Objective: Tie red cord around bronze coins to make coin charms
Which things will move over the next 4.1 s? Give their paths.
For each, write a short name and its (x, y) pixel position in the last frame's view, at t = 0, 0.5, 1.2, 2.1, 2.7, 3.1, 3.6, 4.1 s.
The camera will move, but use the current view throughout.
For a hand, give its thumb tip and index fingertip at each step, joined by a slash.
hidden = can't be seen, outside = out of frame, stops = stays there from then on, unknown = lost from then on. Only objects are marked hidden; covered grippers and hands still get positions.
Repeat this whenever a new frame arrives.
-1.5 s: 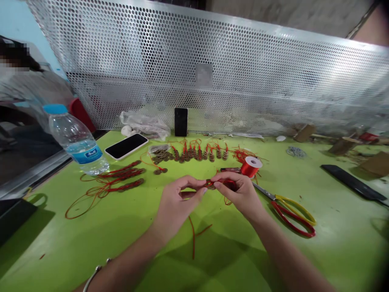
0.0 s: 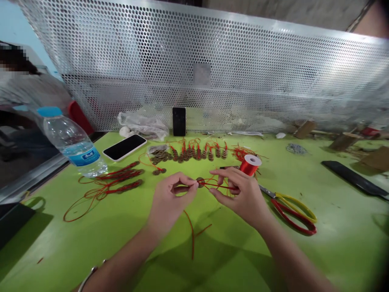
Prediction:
left hand: (198, 187)/(193, 189) (200, 188)/(195, 190) (208, 191)/(207, 183) (206, 192)/(202, 192) (203, 193)/(204, 195) (201, 188)/(204, 182) (200, 190)/(202, 188) (203, 188)/(201, 191)
right hand: (213, 190)/(209, 176) (210, 191)/(205, 187) (211, 191)/(205, 190) (206, 193)/(202, 189) (210, 186)/(208, 188) (211, 181)/(211, 184) (208, 182)/(209, 186) (208, 184)/(209, 188)

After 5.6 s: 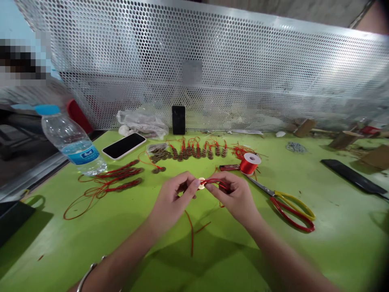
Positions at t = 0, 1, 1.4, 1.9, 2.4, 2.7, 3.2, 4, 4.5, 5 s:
red cord with bronze coin charm: (202, 183) (204, 189) (203, 190) stops
left hand: (200, 182)/(197, 194) (204, 186)/(205, 192) (204, 187)/(205, 195) (205, 186)/(201, 196) (206, 188)/(199, 198) (209, 188)/(197, 199) (206, 190)/(200, 201) (206, 190)/(202, 200) (205, 188)/(199, 199) (209, 191)/(198, 200)
right hand: (206, 187)/(206, 183) (210, 192)/(202, 187) (211, 192)/(203, 188) (210, 192)/(203, 186) (205, 200)/(201, 189) (205, 199)/(204, 189) (208, 199)/(206, 195) (208, 197)/(206, 192) (212, 195)/(207, 192) (216, 193)/(210, 194)

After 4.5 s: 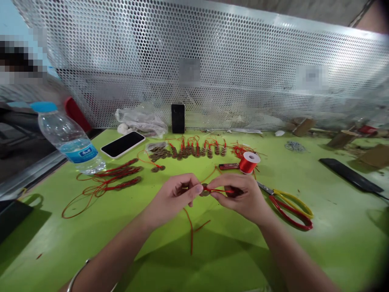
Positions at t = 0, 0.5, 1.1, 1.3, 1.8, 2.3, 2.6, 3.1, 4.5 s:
red cord with bronze coin charm: (205, 190) (205, 190) (207, 195) (207, 198) (208, 195) (176, 164) (155, 153) (144, 150) (154, 182)
left hand: (204, 186)/(198, 197) (208, 190)/(198, 198) (208, 196)/(198, 200) (210, 200)/(200, 202) (212, 196)/(203, 203) (174, 163)/(169, 171) (154, 152)/(150, 156) (142, 148)/(140, 154) (157, 177)/(151, 187)
right hand: (212, 194)/(207, 190) (216, 192)/(209, 192) (214, 198)/(209, 197) (215, 200)/(209, 198) (214, 198)/(211, 195) (238, 162)/(234, 158) (260, 151)/(258, 150) (284, 146)/(286, 150) (167, 155)/(168, 152)

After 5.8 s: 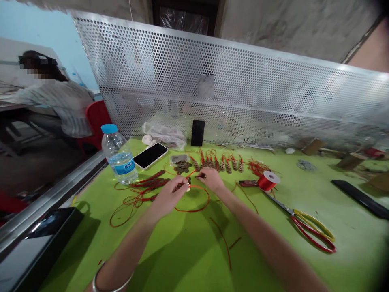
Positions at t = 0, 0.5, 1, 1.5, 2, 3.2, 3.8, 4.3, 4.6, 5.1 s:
red cord with bronze coin charm: (188, 188) (196, 193) (204, 199) (204, 200) (204, 201) (208, 201) (203, 194) (208, 195) (206, 192) (207, 205)
bronze coin: (200, 175) (212, 178) (214, 180) (213, 182) (212, 183) (211, 191) (234, 200) (210, 198) (209, 193) (210, 197)
left hand: (191, 185)/(185, 192) (197, 191)/(193, 199) (205, 197)/(200, 207) (205, 197)/(200, 207) (206, 199)/(201, 207) (210, 197)/(203, 208) (203, 191)/(200, 199) (206, 195)/(206, 199) (205, 192)/(203, 196) (211, 198)/(206, 205)
right hand: (197, 178)/(198, 179) (213, 176)/(208, 181) (218, 184)/(215, 185) (217, 184)/(214, 186) (218, 186)/(212, 185) (211, 193)/(210, 191) (310, 139)/(310, 132) unknown

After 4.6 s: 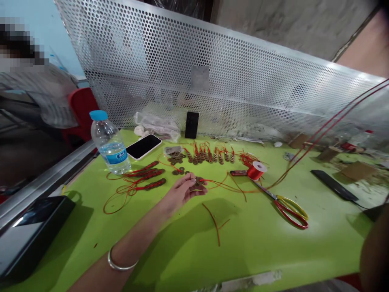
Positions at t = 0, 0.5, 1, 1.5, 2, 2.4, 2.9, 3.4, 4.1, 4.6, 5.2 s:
red cord with bronze coin charm: (198, 180) (199, 191) (202, 191) (205, 185) (204, 184) (206, 187) (207, 192) (209, 188) (204, 188) stops
bronze coin: (201, 181) (202, 184) (205, 188) (208, 185) (207, 184) (211, 187) (212, 194) (216, 190) (208, 189) stops
left hand: (197, 180)/(195, 184) (203, 185)/(198, 192) (203, 187)/(200, 195) (197, 181)/(197, 188) (201, 184)/(201, 183) (201, 188)/(203, 186) (202, 191)/(205, 190) (196, 184)/(200, 183) (203, 187)/(203, 188) (200, 185)/(198, 184) (200, 188)/(203, 188)

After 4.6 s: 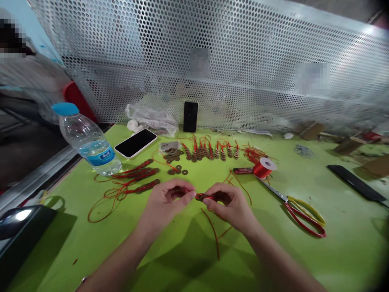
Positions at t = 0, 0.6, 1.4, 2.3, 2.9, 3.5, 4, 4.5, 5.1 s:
red cord with bronze coin charm: (199, 197) (200, 196) (201, 194) (201, 193) (201, 184) (185, 175) (186, 179) (169, 208) (159, 222)
bronze coin: (203, 197) (205, 197) (207, 195) (207, 196) (218, 190) (250, 191) (316, 220) (321, 213) (205, 175)
left hand: (195, 193)/(193, 191) (195, 196)/(198, 197) (180, 179)/(174, 175) (185, 190)/(177, 198) (152, 157)/(145, 164) (126, 152)/(122, 163) (129, 148)/(121, 162) (132, 149)/(126, 161) (151, 159)/(147, 166)
right hand: (202, 202)/(204, 200) (203, 206)/(207, 200) (204, 200)/(207, 197) (205, 200)/(210, 196) (212, 191)/(215, 190) (246, 192)/(247, 189) (315, 222)/(314, 224) (317, 210)/(323, 216) (178, 204)/(175, 198)

